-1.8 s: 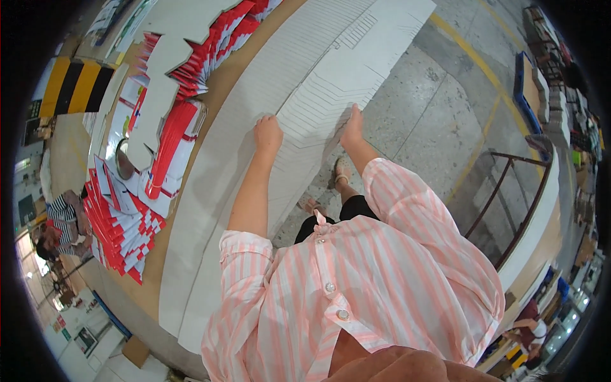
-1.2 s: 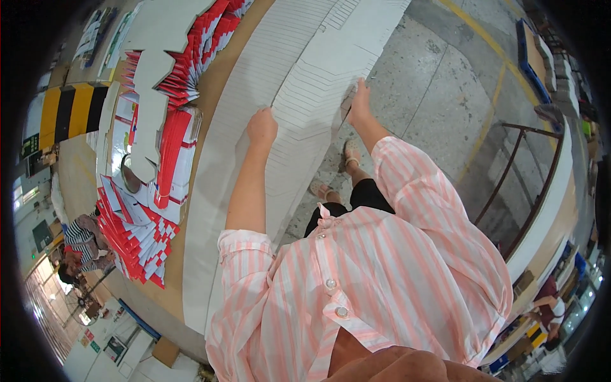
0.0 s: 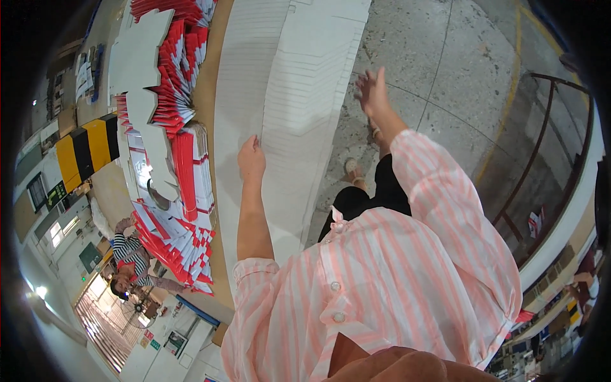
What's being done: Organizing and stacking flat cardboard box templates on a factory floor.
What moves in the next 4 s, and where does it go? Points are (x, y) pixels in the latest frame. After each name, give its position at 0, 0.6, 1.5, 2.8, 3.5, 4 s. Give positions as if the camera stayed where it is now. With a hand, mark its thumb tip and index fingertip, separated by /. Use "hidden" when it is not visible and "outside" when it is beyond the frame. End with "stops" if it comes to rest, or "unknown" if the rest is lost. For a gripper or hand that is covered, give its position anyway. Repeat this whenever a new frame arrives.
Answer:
long fanned row of white cardboard sheets: (301, 95) (302, 111) (293, 148) (301, 178) (306, 182) (308, 176)
left hand: (255, 142)/(256, 136) (257, 164)/(257, 157) (253, 195)/(253, 189) (258, 225)/(259, 220) (259, 245)/(261, 241) (259, 246)/(261, 240)
right hand: (384, 69)/(367, 72) (347, 136)/(325, 130) (333, 175)/(315, 174) (335, 207)/(323, 196) (315, 229)/(300, 222) (310, 230)/(299, 218)

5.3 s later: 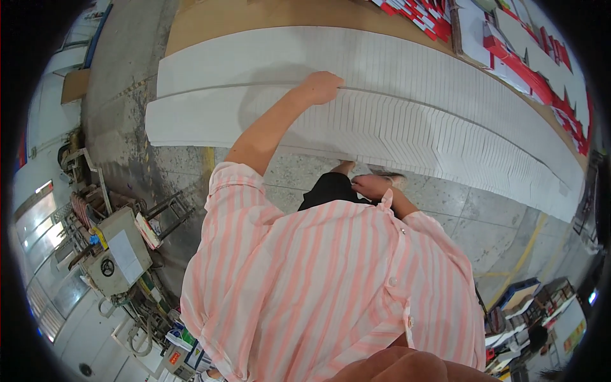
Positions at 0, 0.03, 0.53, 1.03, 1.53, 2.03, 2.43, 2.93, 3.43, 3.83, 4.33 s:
white die-cut cardboard templates: (557, 71) (557, 71) (557, 71) (557, 71) (557, 71) (557, 71) (557, 71) (557, 71) (557, 71) (568, 80) (568, 77)
long fanned row of white cardboard sheets: (401, 132) (399, 133) (398, 133) (393, 132) (405, 134) (453, 139) (498, 143) stops
left hand: (331, 90)/(339, 89) (326, 90)/(334, 88) (316, 91)/(323, 89) (278, 91)/(288, 81) (273, 89)/(283, 81) (270, 84)/(279, 78) (337, 84)/(346, 74) (476, 143)/(484, 140) (541, 80)/(537, 76) (531, 55)/(524, 53) (534, 39)/(531, 42)
right hand: (355, 186)/(356, 181) (351, 188)/(350, 182) (330, 179)/(329, 165) (362, 188)/(364, 185) (361, 182)/(367, 178) (361, 172)/(365, 167) (398, 186)/(398, 183) (443, 219)/(440, 216) (467, 239)/(462, 235) (493, 238)/(489, 234) (492, 242)/(487, 240)

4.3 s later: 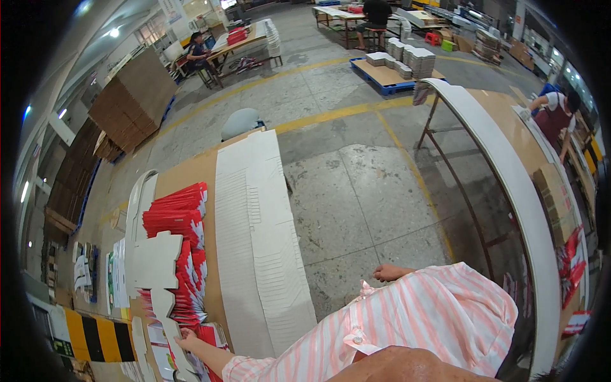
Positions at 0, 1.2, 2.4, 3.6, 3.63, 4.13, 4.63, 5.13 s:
white die-cut cardboard templates: (160, 291) hidden (347, 72) (378, 49) (381, 48) (411, 44) (433, 42) (465, 56)
left hand: (172, 337)/(176, 333) (120, 207)/(121, 204) (335, 53)/(335, 53) (364, 37)/(364, 39) (367, 37)/(368, 38) (403, 37)/(404, 39) (433, 40)/(434, 42) (459, 48)/(460, 50)
right hand: (373, 277)/(375, 279) (368, 218)/(370, 221) (376, 109)/(370, 112) (404, 70)/(402, 73) (406, 70)/(404, 73) (428, 65)/(428, 67) (450, 66)/(452, 67) (468, 71)/(470, 76)

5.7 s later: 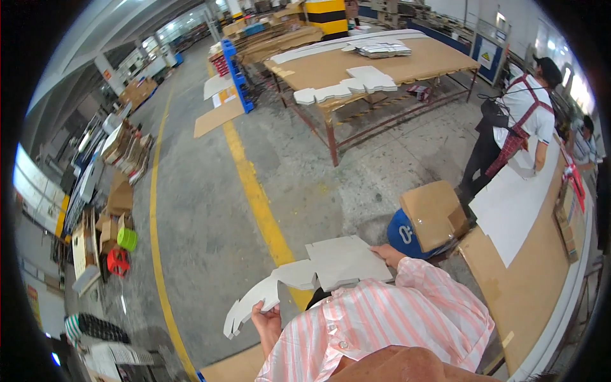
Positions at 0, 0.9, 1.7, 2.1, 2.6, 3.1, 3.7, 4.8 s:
white die-cut cardboard templates: (301, 273) (335, 105) (348, 74) (352, 85) (353, 90) (355, 89) (359, 78) (363, 77)
left hand: (260, 303)/(262, 297) (296, 108)/(296, 107) (325, 86)/(326, 88) (333, 94)/(336, 98) (287, 107)/(283, 115) (289, 109)/(289, 115) (304, 102)/(301, 108) (311, 103)/(308, 106)
right hand: (370, 250)/(372, 255) (398, 123)/(396, 125) (394, 72)/(394, 74) (393, 89)/(399, 85) (394, 90)/(400, 95) (395, 88)/(400, 91) (397, 77)/(398, 81) (397, 75)/(398, 79)

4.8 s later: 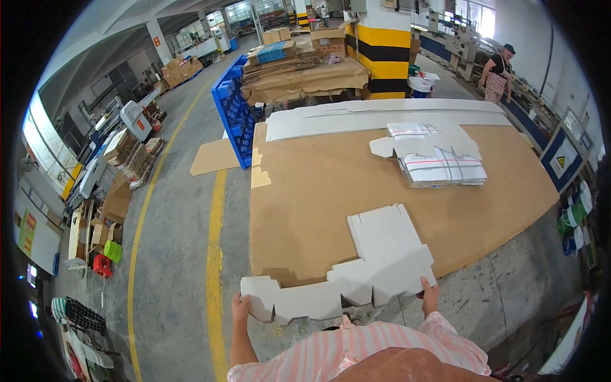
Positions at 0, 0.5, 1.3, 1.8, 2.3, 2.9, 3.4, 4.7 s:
white die-cut cardboard templates: (353, 277) (349, 277) (366, 271) (394, 234) (463, 139) (430, 149) (427, 153) (427, 153)
stack of white die-cut cardboard templates: (370, 226) (370, 226) (370, 226) (370, 226) (370, 226) (370, 226) (350, 302) (356, 278)
left hand: (248, 297)/(245, 294) (242, 294)/(240, 296) (223, 240)/(221, 242) (229, 250)/(229, 245) (358, 150)/(354, 152) (376, 134)/(365, 136) (260, 276)/(253, 277) (269, 272)/(274, 266)
right hand: (424, 279)/(425, 277) (424, 281)/(426, 281) (396, 279)/(391, 276) (437, 250)/(441, 240) (492, 153)/(494, 150) (468, 166)/(467, 170) (463, 206)/(461, 211) (429, 276)/(432, 267)

